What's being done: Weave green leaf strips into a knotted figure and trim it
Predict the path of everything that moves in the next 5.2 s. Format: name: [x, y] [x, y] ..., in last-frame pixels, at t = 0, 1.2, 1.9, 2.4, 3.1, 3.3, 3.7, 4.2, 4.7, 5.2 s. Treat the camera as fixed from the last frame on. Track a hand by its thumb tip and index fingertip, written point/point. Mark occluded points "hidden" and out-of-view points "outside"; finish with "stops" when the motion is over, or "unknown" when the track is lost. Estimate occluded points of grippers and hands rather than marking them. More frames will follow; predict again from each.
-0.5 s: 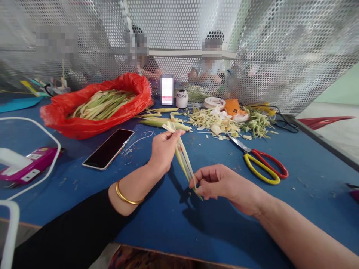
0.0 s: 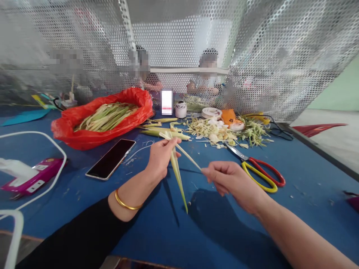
long green husk leaf: [177, 173] [193, 205] [191, 204] [203, 208] [211, 210] [210, 211] [213, 209] [210, 209] [205, 212] [220, 208]
thin pale leaf strip: [189, 158] [215, 184] stops
left hand: [179, 137]/[180, 142] [213, 168]/[198, 167] [208, 163]/[203, 168] [202, 165]/[204, 159] [207, 162]/[203, 164] [205, 164]/[203, 165] [203, 161]/[202, 161] [202, 161]/[202, 167] [200, 160]/[197, 150] [209, 165]/[214, 159]
right hand: [200, 170]/[210, 184] [202, 163]/[205, 168] [205, 166]/[207, 166] [202, 166]/[206, 165] [202, 164]/[205, 167] [201, 166]/[206, 168] [201, 167]/[206, 169] [200, 167]/[204, 168] [198, 168]/[199, 172] [203, 163]/[203, 166]

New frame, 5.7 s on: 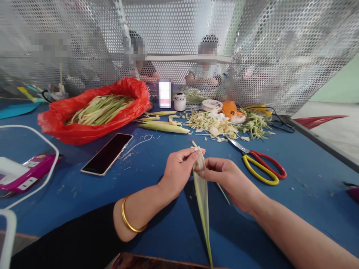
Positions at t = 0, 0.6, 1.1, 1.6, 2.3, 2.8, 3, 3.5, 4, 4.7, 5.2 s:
long green husk leaf: [203, 202] [192, 181] [180, 170] [184, 178] [200, 191] [204, 202] [209, 203] [214, 205] [206, 206] [205, 206] [209, 207]
narrow green leaf strip: hidden hidden hidden [190, 177] [218, 176] [222, 183] stops
left hand: [201, 152]/[207, 152] [187, 137]/[192, 137] [175, 127]/[179, 129] [176, 129]/[180, 131] [192, 146]/[186, 135] [207, 159]/[208, 152] [202, 159]/[201, 145] [203, 157]/[197, 156] [205, 156]/[203, 157] [204, 157]/[205, 161] [202, 156]/[203, 163]
right hand: [198, 172]/[197, 173] [193, 189]/[191, 191] [192, 213]/[189, 212] [207, 163]/[206, 171] [215, 157]/[215, 157] [200, 162]/[201, 163] [204, 158]/[206, 162] [203, 159]/[205, 163] [204, 157]/[205, 158] [203, 159]/[205, 161] [202, 160]/[204, 162]

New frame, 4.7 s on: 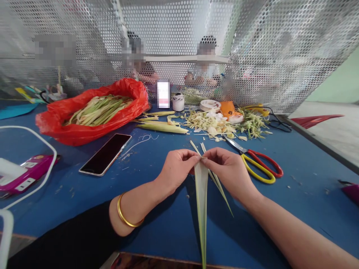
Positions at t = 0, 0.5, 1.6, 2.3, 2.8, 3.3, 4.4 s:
long green husk leaf: [202, 205] [206, 206] [204, 207] [221, 203] [213, 204] [191, 173] [194, 177]
left hand: [201, 156]/[203, 160] [200, 155]/[200, 163] [196, 152]/[196, 159] [201, 158]/[211, 157] [198, 151]/[202, 156] [178, 133]/[182, 135] [183, 131]/[183, 131]
right hand: [201, 159]/[203, 161] [200, 159]/[202, 162] [195, 162]/[194, 169] [200, 159]/[199, 163] [195, 169]/[197, 172] [191, 186]/[200, 191] [207, 154]/[204, 160]

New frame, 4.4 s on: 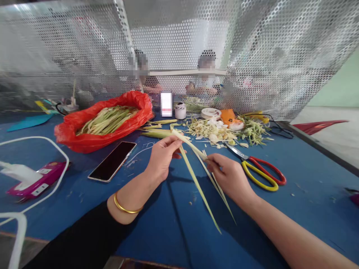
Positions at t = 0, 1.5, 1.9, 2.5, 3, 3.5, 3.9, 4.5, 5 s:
long green husk leaf: [196, 183] [213, 177] [208, 194] [203, 197] [200, 196] stops
thin pale leaf strip: [209, 176] [209, 176] [209, 176] [209, 176] [209, 176] [211, 169] [201, 176] [192, 166] hidden
narrow green leaf strip: [222, 193] [222, 193] [222, 193] [222, 193] [232, 184] hidden hidden hidden hidden
long green leaf strip: [196, 152] [205, 157] [206, 164] [210, 195] stops
left hand: [185, 139]/[185, 139] [197, 158]/[198, 153] [195, 146]/[193, 158] [193, 157]/[190, 161] [186, 155]/[187, 152] [185, 150]/[186, 149] [196, 151]/[195, 158] [182, 145]/[180, 153] [168, 141]/[170, 134]
right hand: [208, 161]/[206, 167] [203, 164]/[209, 176] [201, 167]/[200, 181] [212, 165]/[217, 170] [212, 158]/[214, 162] [210, 163]/[211, 169] [199, 170]/[201, 173] [199, 170]/[204, 183] [234, 139]/[241, 137]

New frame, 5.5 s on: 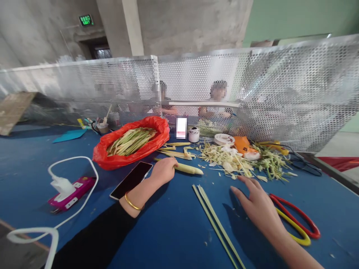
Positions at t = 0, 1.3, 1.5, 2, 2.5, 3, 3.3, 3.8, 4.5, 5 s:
wide pale husk leaf: hidden [191, 162] [211, 193] [224, 223] [224, 231] [230, 234] [229, 234] [230, 235] [224, 240] [227, 244]
left hand: [171, 167]/[178, 167] [201, 155]/[199, 154] [225, 182]/[215, 182] [234, 195]/[228, 200] [230, 193]/[224, 199] [228, 191]/[226, 200] [227, 192]/[227, 200] [229, 195]/[224, 199] stops
right hand: [234, 185]/[236, 176] [233, 183]/[231, 180] [233, 185]/[228, 184] [229, 189]/[230, 195] [227, 197]/[229, 202] [229, 198]/[229, 200] [228, 198]/[225, 198] [229, 195]/[229, 199] [226, 197]/[220, 199] [228, 194]/[227, 202]

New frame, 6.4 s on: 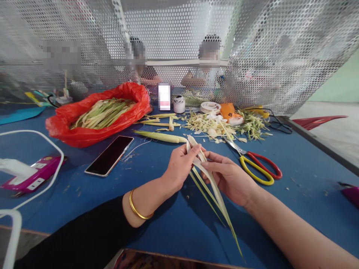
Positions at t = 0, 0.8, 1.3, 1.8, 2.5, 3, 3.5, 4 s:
wide pale husk leaf: [214, 187] [210, 179] [197, 161] [191, 151] [187, 148] [173, 140] [202, 176] [229, 163]
left hand: [203, 145]/[204, 152] [195, 136]/[197, 144] [185, 128]/[188, 135] [180, 124]/[181, 131] [176, 124]/[177, 129] [162, 117]/[162, 124] [201, 136]/[202, 142] [151, 115]/[152, 117]
right hand: [201, 164]/[200, 158] [203, 168]/[199, 165] [207, 171]/[205, 169] [207, 173]/[206, 166] [211, 170]/[207, 166] [231, 151]/[229, 162] [201, 158]/[198, 161] [222, 140]/[219, 144]

